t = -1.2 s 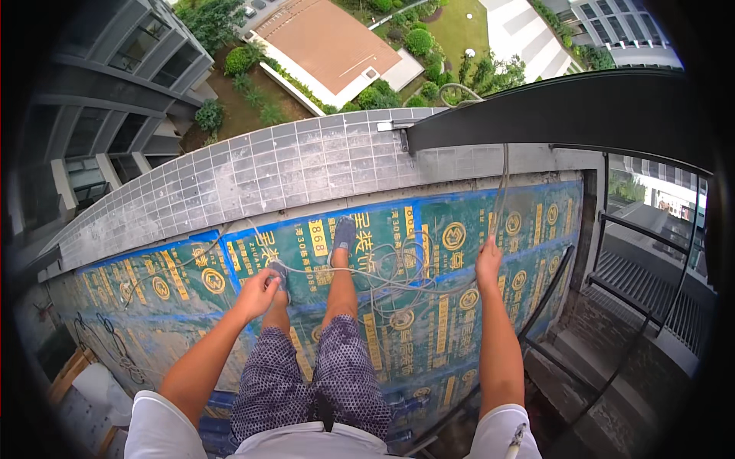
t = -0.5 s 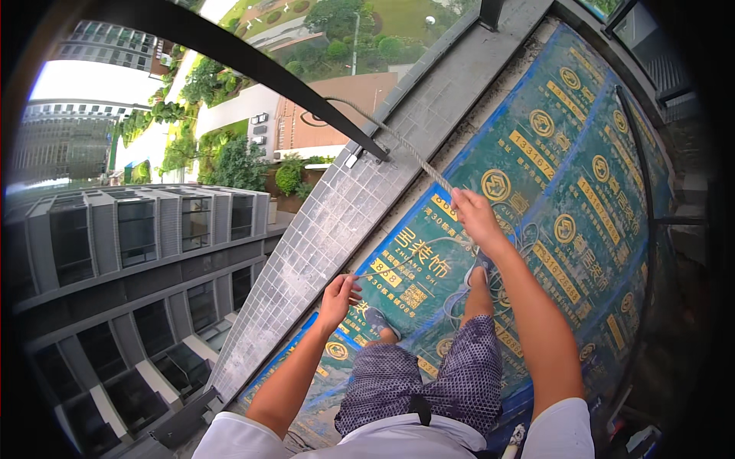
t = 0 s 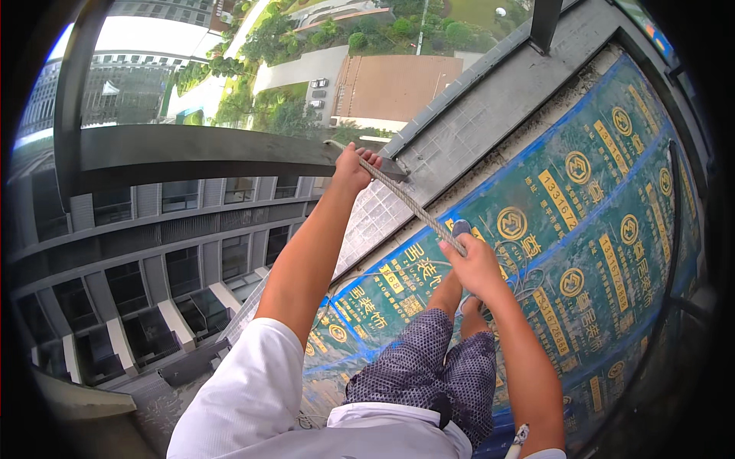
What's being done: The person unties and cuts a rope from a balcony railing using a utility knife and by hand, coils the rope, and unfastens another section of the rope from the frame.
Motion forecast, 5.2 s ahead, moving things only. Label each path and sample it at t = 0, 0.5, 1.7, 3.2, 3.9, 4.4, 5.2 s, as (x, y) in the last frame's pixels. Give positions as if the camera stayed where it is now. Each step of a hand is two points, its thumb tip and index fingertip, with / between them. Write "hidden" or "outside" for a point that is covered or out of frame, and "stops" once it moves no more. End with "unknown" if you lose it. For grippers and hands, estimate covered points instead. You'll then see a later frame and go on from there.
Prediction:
grey braided rope: (413, 207) (417, 217) (351, 188) (374, 146) (414, 177) (391, 175) (469, 160)
left hand: (350, 143)/(367, 148) (344, 155)/(359, 156) (410, 168)/(401, 176) (353, 194)/(359, 190) (325, 134)/(336, 141) (336, 143)/(344, 147) (397, 200)/(401, 201)
right hand: (447, 241)/(464, 256) (473, 213)/(486, 222) (351, 166)/(362, 177) (384, 126)/(387, 130) (359, 127)/(358, 120) (378, 124)/(381, 119) (543, 123)/(554, 135)

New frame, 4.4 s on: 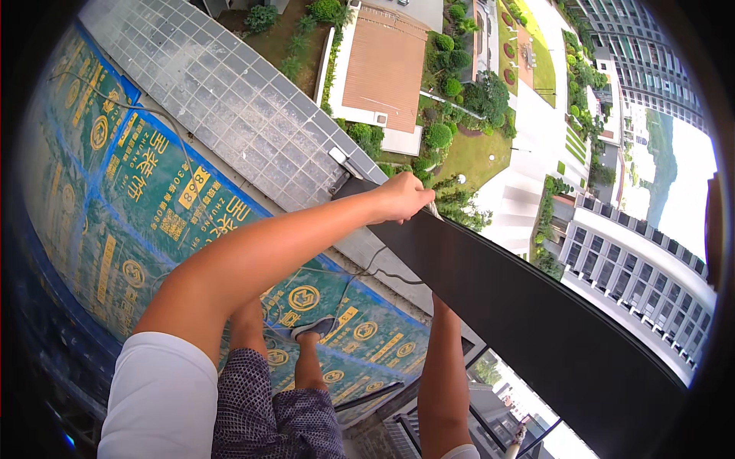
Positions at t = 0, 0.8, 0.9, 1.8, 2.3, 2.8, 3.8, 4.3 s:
grey braided rope: (377, 262) (385, 308) (385, 313) (357, 404) (337, 356) (113, 194) (52, 99) (52, 99)
left hand: (433, 196)/(423, 207) (336, 251)/(332, 249) (328, 267)/(324, 265) (315, 442)/(304, 424) (130, 425)/(123, 418) (113, 401)/(115, 397) unknown
right hand: (442, 252)/(444, 248) (419, 353)/(411, 361) (419, 362)/(411, 370) (466, 418)/(456, 425) (425, 380)/(418, 381) (145, 299)/(153, 290) (44, 156)/(51, 157) unknown

